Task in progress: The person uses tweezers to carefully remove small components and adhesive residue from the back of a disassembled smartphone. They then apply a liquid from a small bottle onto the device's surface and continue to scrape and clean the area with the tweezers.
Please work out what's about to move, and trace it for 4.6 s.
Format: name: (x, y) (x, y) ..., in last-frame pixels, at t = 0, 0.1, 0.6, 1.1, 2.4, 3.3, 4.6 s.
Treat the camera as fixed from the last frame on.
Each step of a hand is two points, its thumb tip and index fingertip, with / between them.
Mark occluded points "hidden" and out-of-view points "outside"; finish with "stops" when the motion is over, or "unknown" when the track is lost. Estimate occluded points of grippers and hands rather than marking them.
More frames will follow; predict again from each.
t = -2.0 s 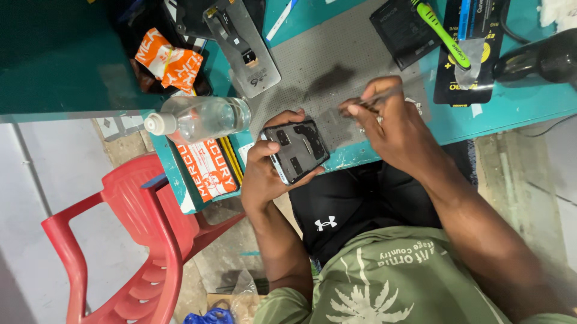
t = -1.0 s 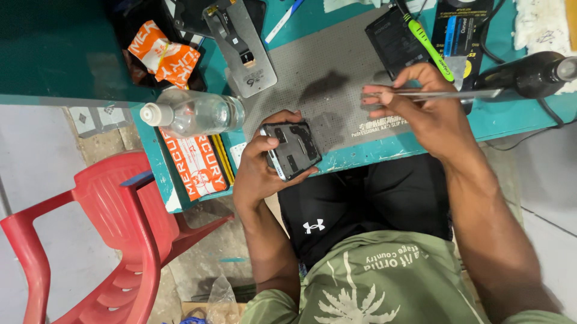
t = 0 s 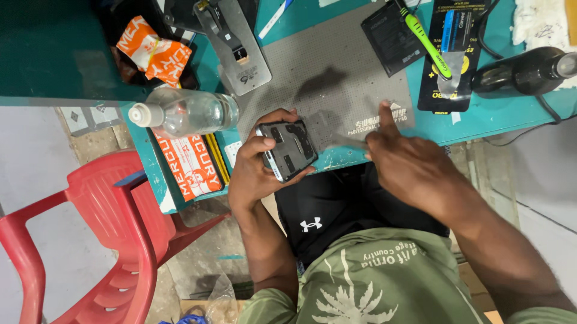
metal tweezers: (359, 144) (355, 154) (425, 101) (350, 143) (330, 111) (327, 100) (329, 82)
right hand: (377, 153)/(382, 146) (387, 164)/(385, 151) (394, 114)/(380, 113) (385, 146)/(384, 137) (310, 124)/(319, 114) (308, 121)/(315, 109) (311, 123)/(316, 106)

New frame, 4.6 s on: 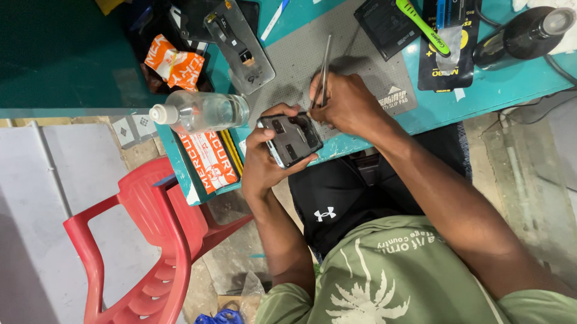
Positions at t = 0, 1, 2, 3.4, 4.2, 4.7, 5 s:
disassembled smartphone: (289, 139) (261, 135) (262, 126) (247, 161) (225, 205) (238, 164) (242, 151)
metal tweezers: (324, 74) (199, 131) stops
green and black toothbrush: (414, 14) outside (385, 139) (394, 158) (407, 179) (377, 121) (385, 142)
left hand: (318, 159)/(276, 128) (231, 153)/(261, 95) (234, 154)/(275, 85) (221, 194)/(267, 116) (202, 250)/(240, 148) (217, 189)/(248, 119) (220, 174)/(251, 110)
right hand: (312, 115)/(316, 99) outside (341, 160)/(322, 157) (340, 180)/(324, 190) (338, 209)/(324, 216) (329, 157)/(322, 161) (329, 170)/(322, 176)

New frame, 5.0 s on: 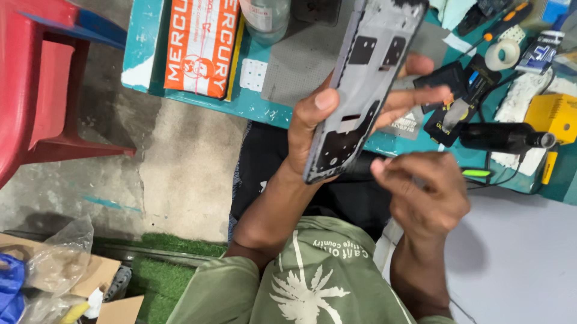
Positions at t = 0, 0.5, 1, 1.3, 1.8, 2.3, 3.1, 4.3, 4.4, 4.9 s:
disassembled smartphone: (363, 90) (366, 89) (343, 96) (317, 105) (317, 107) (322, 118) (342, 150) (369, 183) (370, 175) (365, 155)
green and black toothbrush: (419, 168) (427, 161) (415, 184) (405, 195) (403, 208) (404, 209) (392, 218) (402, 221) (395, 215) (397, 211)
left hand: (326, 95)/(400, 58) (328, 102)/(393, 57) (306, 132)/(378, 60) (267, 130)/(360, 72) (272, 143)/(366, 75) (293, 150)/(375, 79) (308, 173)/(401, 102) (325, 189)/(367, 95) (333, 181)/(365, 90) (352, 166)/(362, 77)
right hand: (375, 165)/(378, 167) (389, 151)/(389, 150) (397, 179)/(405, 176) (392, 185)/(391, 171) (376, 198)/(376, 185) (377, 206)/(371, 200) (373, 227)/(372, 219) (376, 217)/(377, 209) (380, 215)/(380, 206) (382, 212)/(374, 208)

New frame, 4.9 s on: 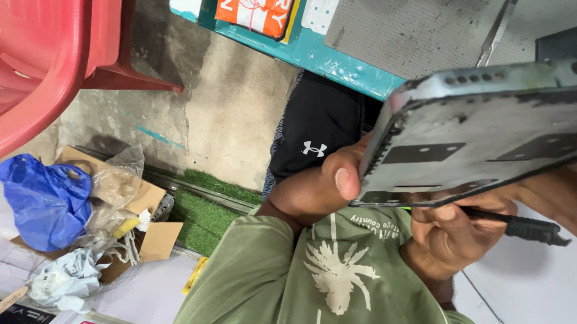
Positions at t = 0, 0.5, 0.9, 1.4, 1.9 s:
disassembled smartphone: (469, 140) (338, 108) (355, 118) (427, 61) (457, 75)
metal tweezers: (497, 27) (497, 27) outside (554, 46) (524, 71)
green and black toothbrush: (478, 214) (489, 129) (458, 1) stops
left hand: (447, 151)/(499, 20) (408, 177)/(433, 43) (297, 115)/(372, 61) (433, 115)/(412, 41) (443, 127)/(477, 80)
right hand: (449, 208)/(439, 200) (470, 122)/(495, 83) (510, 9)/outside (514, 44)/(527, 44) (442, 100)/(471, 90)

